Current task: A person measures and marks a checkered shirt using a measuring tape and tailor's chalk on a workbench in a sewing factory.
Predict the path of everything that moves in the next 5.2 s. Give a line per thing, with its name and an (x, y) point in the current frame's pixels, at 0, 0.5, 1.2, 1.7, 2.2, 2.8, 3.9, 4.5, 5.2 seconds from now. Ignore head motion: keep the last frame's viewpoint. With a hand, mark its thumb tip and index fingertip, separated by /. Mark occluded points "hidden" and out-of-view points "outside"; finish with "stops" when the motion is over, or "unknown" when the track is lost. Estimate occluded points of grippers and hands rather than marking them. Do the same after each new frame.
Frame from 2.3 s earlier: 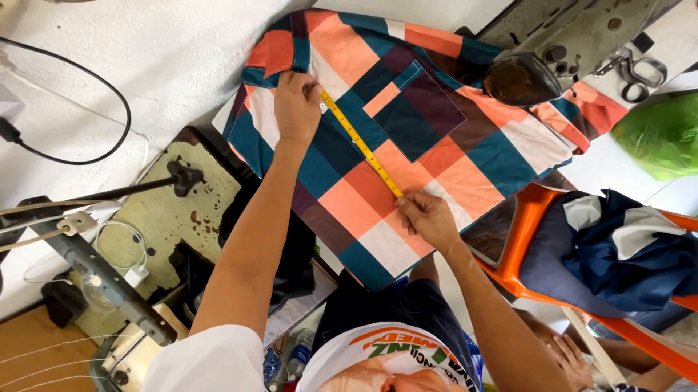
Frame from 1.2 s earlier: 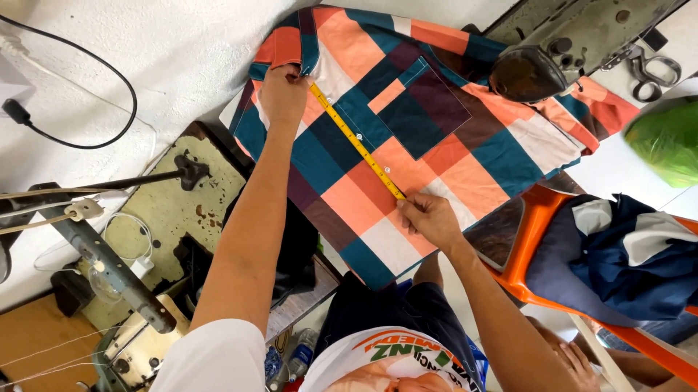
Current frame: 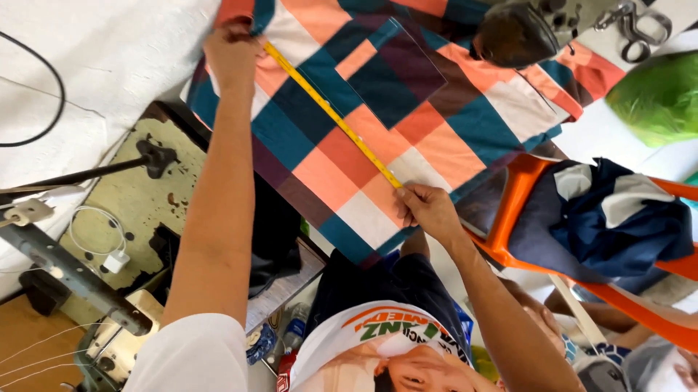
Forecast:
checkered shirt: (365, 114) (355, 122) (358, 126) (355, 122) (355, 122) (355, 122) (346, 115) (349, 129) (349, 129)
yellow measuring tape: (333, 114) (320, 118) (324, 125) (324, 118) (323, 118) (319, 116) (321, 119) (340, 133) (345, 173)
left hand: (263, 39)/(254, 31) (237, 30)/(209, 10) (245, 34)/(210, 8) (241, 24)/(223, 17) (243, 25)/(226, 19) (345, 123)/(330, 91) (366, 167)/(367, 152) (386, 174)/(369, 155) (394, 178)/(375, 153)
right hand: (401, 189)/(393, 203) (397, 200)/(406, 225) (397, 205)/(405, 228) (402, 205)/(405, 223) (403, 204)/(403, 224) (401, 203)/(401, 222) (396, 199)/(394, 210) (437, 237)/(436, 237) (535, 65)/(539, 65)

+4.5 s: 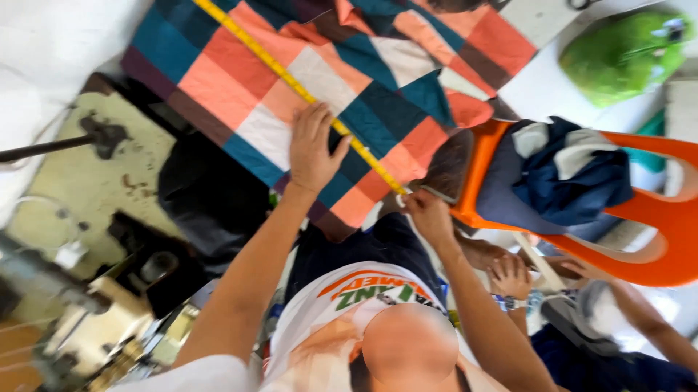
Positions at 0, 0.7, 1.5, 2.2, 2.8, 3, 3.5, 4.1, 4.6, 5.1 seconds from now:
yellow measuring tape: (300, 91) (309, 132) stops
orange tailor's chalk: hidden outside outside (340, 123) (343, 111) (332, 118) (333, 130) (338, 134) (336, 138) (362, 126)
right hand: (407, 198)/(406, 199) (488, 16)/(492, 16) outside (343, 126)/(338, 116) (348, 112)/(344, 107) (336, 120)/(333, 113) (338, 129)/(333, 129) (343, 132)/(337, 133) (343, 131)/(337, 133) (370, 127)/(363, 123)

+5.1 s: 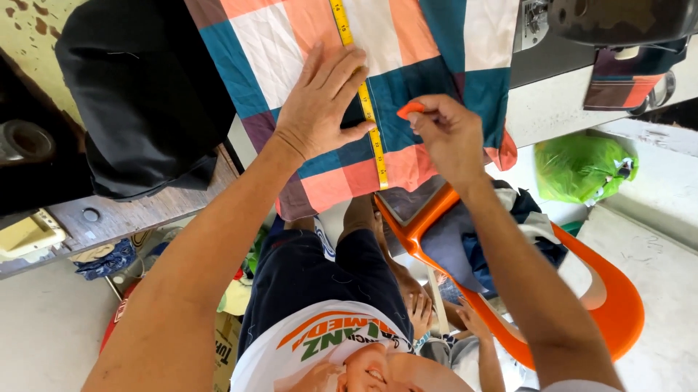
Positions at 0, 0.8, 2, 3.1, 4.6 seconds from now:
yellow measuring tape: (362, 85) (362, 85) (362, 85) (435, 317) outside
orange tailor's chalk: (410, 110) (399, 112) (461, 134) outside (679, 71)
left hand: (379, 119)/(364, 69) (379, 123)/(369, 66) (381, 130)/(372, 69) (457, 302)/(461, 299) (381, 105)/(376, 70)
right hand: (411, 116)/(408, 107) (400, 117)/(397, 108) (479, 142)/(470, 141) outside (680, 84)/(680, 77)

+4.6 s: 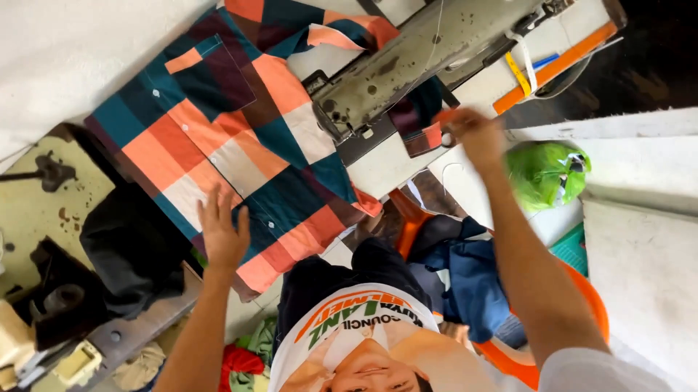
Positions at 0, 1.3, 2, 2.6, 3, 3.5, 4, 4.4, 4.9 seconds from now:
checkered shirt: (234, 147) (196, 136) (210, 152) (223, 166) (211, 159) (219, 159) (220, 150) (220, 160) (227, 166)
orange tailor's chalk: (445, 117) (382, 156) stops
left hand: (246, 206)/(232, 190) (230, 109)/(210, 82) (217, 200)/(191, 176) (200, 203)/(180, 177) (203, 201)/(183, 174) (267, 107)/(271, 87) (160, 149)/(137, 128) (199, 178)/(175, 155) (206, 167)/(179, 142)
right hand: (446, 125)/(445, 121) (267, 223)/(268, 195) (297, 256)/(343, 241) (344, 270)/(354, 264) (314, 182)/(338, 169) (324, 193)/(337, 185) (288, 178)/(295, 153) (311, 201)/(333, 180) (331, 242)/(337, 243)

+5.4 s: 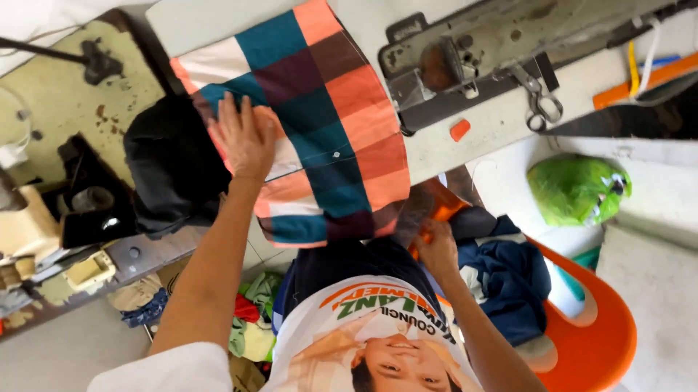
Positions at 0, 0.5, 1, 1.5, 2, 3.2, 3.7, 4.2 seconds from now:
checkered shirt: (300, 131) (307, 123) (322, 128) (323, 134) stops
black cloth: (172, 166) (172, 166) (172, 166) (172, 166) (159, 160) (216, 356) outside outside
left hand: (271, 121)/(245, 99) (274, 99)/(244, 71) (245, 208)/(255, 211) (230, 170)/(236, 179) (180, 166)/(123, 179) (259, 346)/(226, 343) outside (218, 312)/(233, 302)
right hand: (415, 237)/(423, 222) (330, 118)/(341, 78) (359, 145)/(377, 101) (362, 146)/(383, 102) (369, 150)/(389, 107) unknown

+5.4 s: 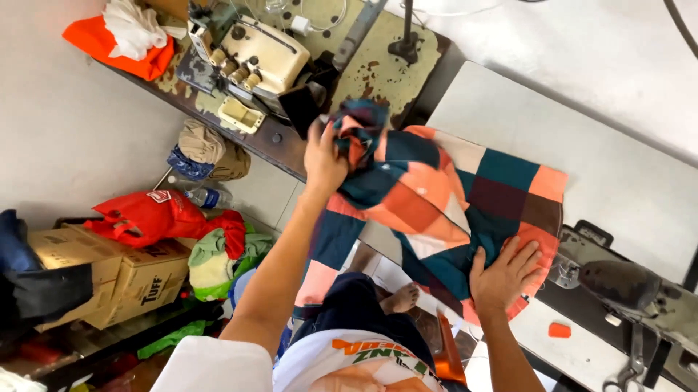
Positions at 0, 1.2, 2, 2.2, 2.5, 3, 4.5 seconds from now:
checkered shirt: (436, 207) (442, 202) (448, 199) (445, 201) (449, 202) (443, 200) (451, 193)
black smartphone: (300, 110) (374, 58) (381, 65) stops
left hand: (333, 149)/(332, 138) (384, 89)/(359, 58) (445, 200)/(453, 174) (451, 199)/(461, 179) (450, 195)/(457, 183) (433, 201)/(429, 206) (445, 189)/(452, 172)

